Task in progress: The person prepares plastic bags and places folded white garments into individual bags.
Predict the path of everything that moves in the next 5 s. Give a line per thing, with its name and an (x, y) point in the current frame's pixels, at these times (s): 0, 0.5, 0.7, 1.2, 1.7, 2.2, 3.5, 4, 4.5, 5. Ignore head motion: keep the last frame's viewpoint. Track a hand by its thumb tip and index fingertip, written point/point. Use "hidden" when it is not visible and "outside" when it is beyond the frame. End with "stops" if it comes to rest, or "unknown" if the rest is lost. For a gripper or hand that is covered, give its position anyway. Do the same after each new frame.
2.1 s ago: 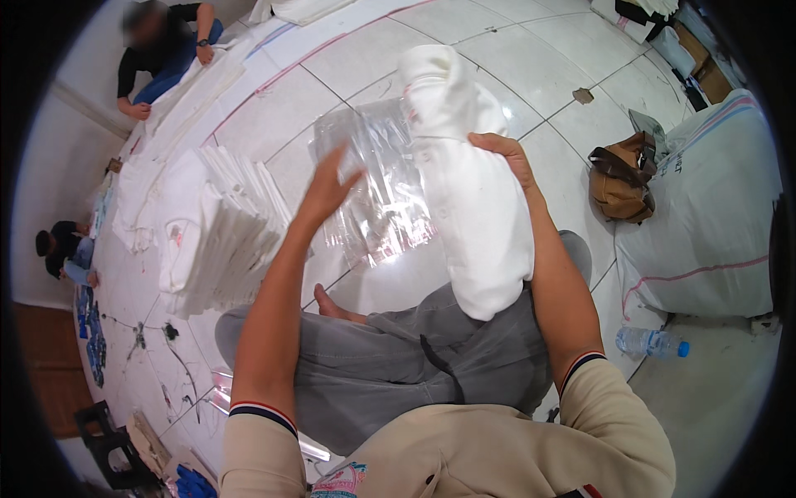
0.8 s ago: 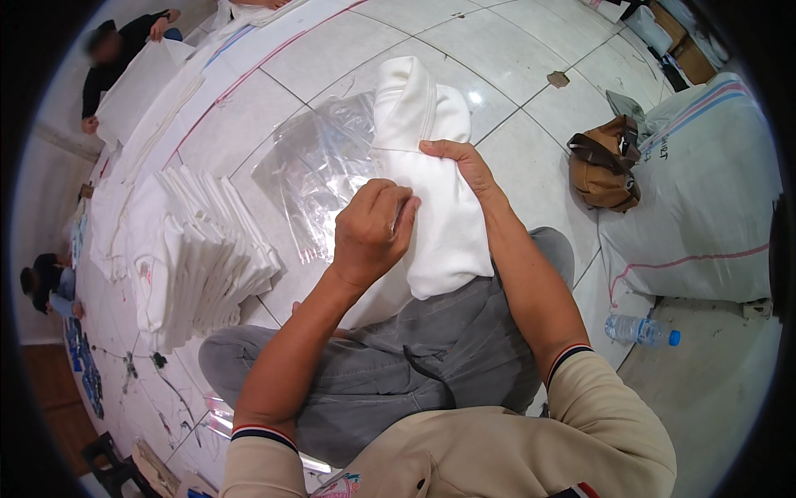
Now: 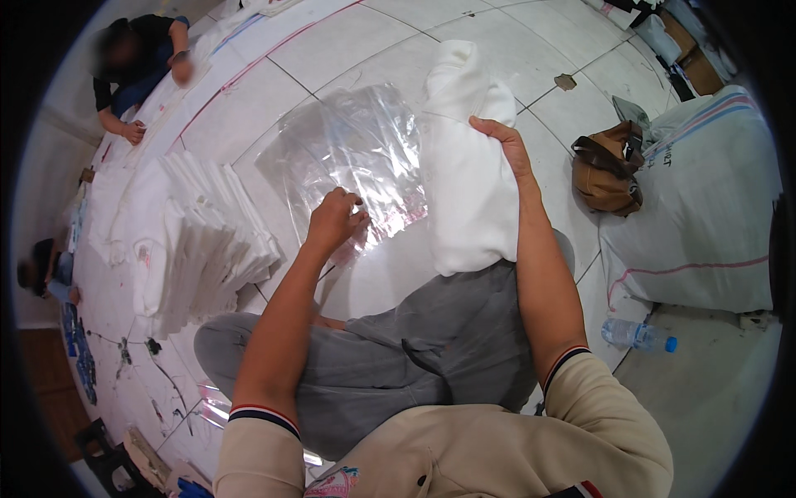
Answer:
folded white garment: (470, 164) (422, 213) (418, 231) (411, 242) (402, 246) (390, 230) (410, 182) stops
left hand: (359, 214)/(356, 204) (331, 183)/(334, 185) (318, 168)/(321, 171) (351, 177)/(348, 174) (353, 183)/(353, 178) (342, 209)/(341, 223) (314, 206)/(314, 192) (315, 203)/(314, 188) (318, 205)/(317, 190) (354, 188)/(324, 163)
right hand: (476, 119)/(460, 117) (416, 185)/(399, 176) (401, 215)/(388, 199) (384, 223)/(387, 206) (373, 216)/(384, 203) (380, 207)/(379, 206) (442, 176)/(453, 176) (454, 213)/(471, 209) (441, 194)/(440, 196) (430, 166)/(414, 167)

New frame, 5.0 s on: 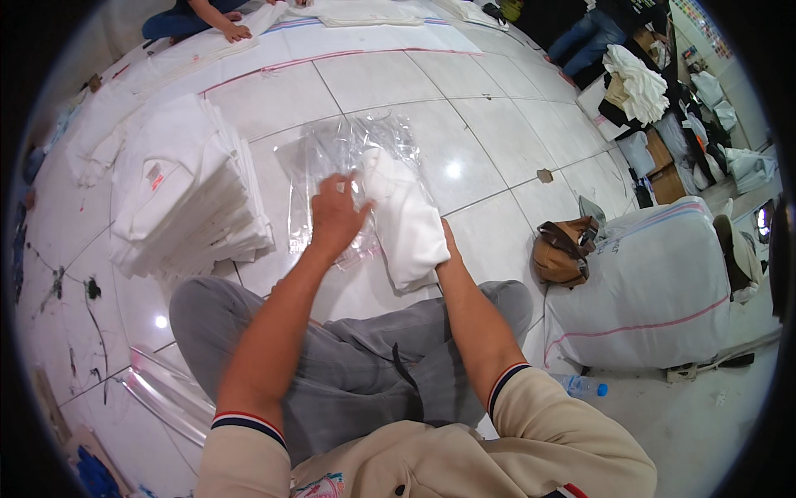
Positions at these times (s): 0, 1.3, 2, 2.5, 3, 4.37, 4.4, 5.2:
folded white garment: (404, 218) (358, 234) (363, 227) (365, 250) (370, 223) (358, 194) (358, 190) (348, 183)
clear plastic bag: (363, 193) (349, 186) (361, 186) (362, 198) (366, 197) (358, 190) (359, 189) (347, 186)
left hand: (366, 205)/(350, 175) (299, 202)/(278, 197) (312, 206)/(304, 213) (324, 230)/(319, 237) (332, 229)/(322, 235) (320, 232)/(313, 241) (320, 225)/(314, 234) (309, 227)/(304, 238)
right hand: (425, 211)/(410, 208) (392, 207)/(391, 207) (410, 195)/(410, 204) (406, 227)/(402, 230) (412, 226)/(410, 231) (416, 223)/(414, 232) (418, 219)/(415, 228) (387, 223)/(401, 192)

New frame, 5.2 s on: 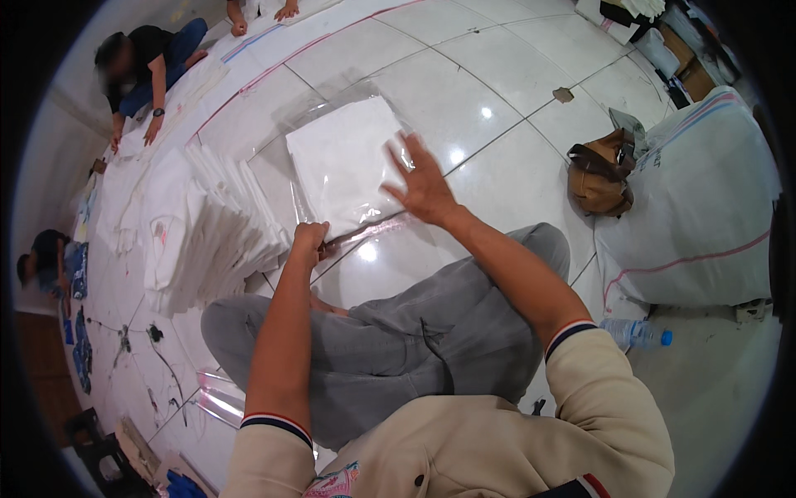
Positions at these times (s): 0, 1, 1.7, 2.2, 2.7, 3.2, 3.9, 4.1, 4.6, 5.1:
folded white garment: (351, 166) (353, 165) (363, 168) (363, 166) (365, 172) (375, 162) (368, 154) stops
clear plastic bag: (351, 168) (353, 168) (363, 171) (363, 168) (364, 172) (372, 166) (367, 160) stops
left hand: (326, 219)/(325, 231) (330, 218)/(323, 222) (329, 227)/(325, 234) (324, 218)/(324, 228) (337, 225)/(334, 232) (345, 219)/(340, 224) (334, 202)/(338, 218) (336, 208)/(338, 219) (324, 210)/(335, 220) (334, 216)/(338, 224)
right hand: (393, 194)/(398, 158) (391, 190)/(393, 159) (424, 175)/(432, 174) (426, 172)/(435, 176) (418, 186)/(425, 188) (430, 182)/(432, 184) (439, 167)/(448, 148) (374, 206)/(376, 162) (331, 229)/(328, 198) (375, 187)/(384, 169)

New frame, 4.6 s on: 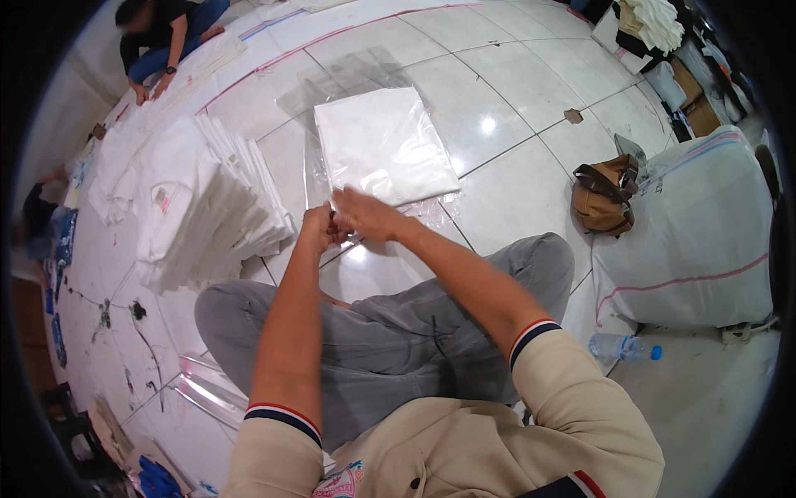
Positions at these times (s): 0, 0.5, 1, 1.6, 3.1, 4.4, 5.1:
right hand: (339, 219)/(338, 187) (387, 182)/(397, 166) (351, 217)/(346, 214) (419, 212)/(423, 202) (464, 201)/(467, 193) (435, 176)/(439, 183) (441, 169)/(441, 172)

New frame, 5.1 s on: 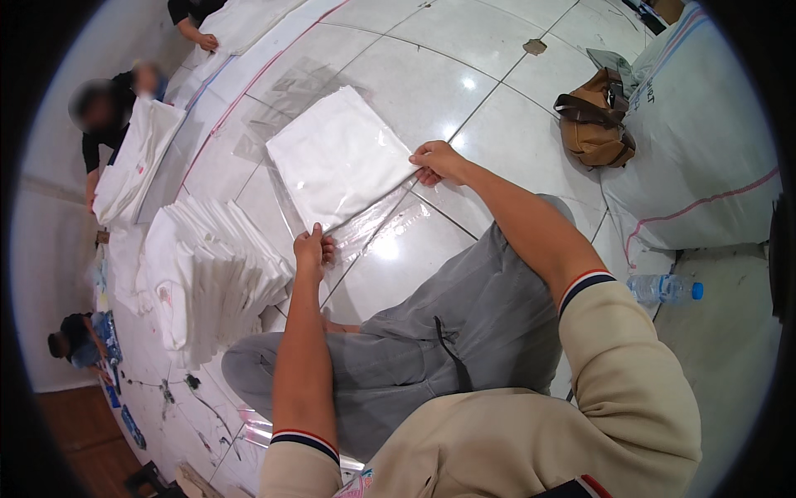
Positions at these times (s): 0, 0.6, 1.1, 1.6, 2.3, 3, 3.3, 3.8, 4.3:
left hand: (318, 224)/(320, 233) (322, 240)/(321, 237) (316, 233)/(314, 236) (324, 234)/(319, 240) (306, 231)/(300, 224) (348, 236)/(318, 223) (343, 232)/(312, 218) unknown
right hand: (411, 159)/(414, 161) (424, 176)/(416, 175) (417, 166)/(416, 164) (417, 166)/(417, 165) (423, 153)/(428, 149) (411, 170)/(415, 172) (436, 148)/(440, 147) (416, 159)/(425, 154) (371, 150)/(374, 153)

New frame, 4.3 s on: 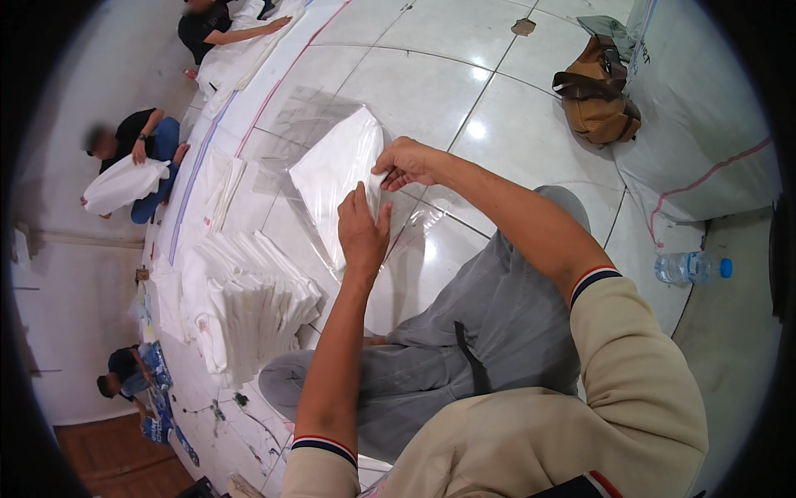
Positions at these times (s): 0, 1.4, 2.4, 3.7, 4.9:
folded white garment: (341, 181) (315, 171) (412, 213) (418, 167) (384, 191)
clear plastic bag: (345, 187) (308, 173) (406, 214) (414, 168) (384, 194)
left hand: (381, 208)/(362, 188) (179, 179)/(185, 169) (345, 232)/(347, 237) (371, 226)/(359, 208) (393, 234)/(381, 214)
right hand: (373, 168)/(377, 170) (401, 90)/(373, 89) (430, 155)/(434, 148) (459, 93)/(458, 102) (430, 234)/(428, 233)

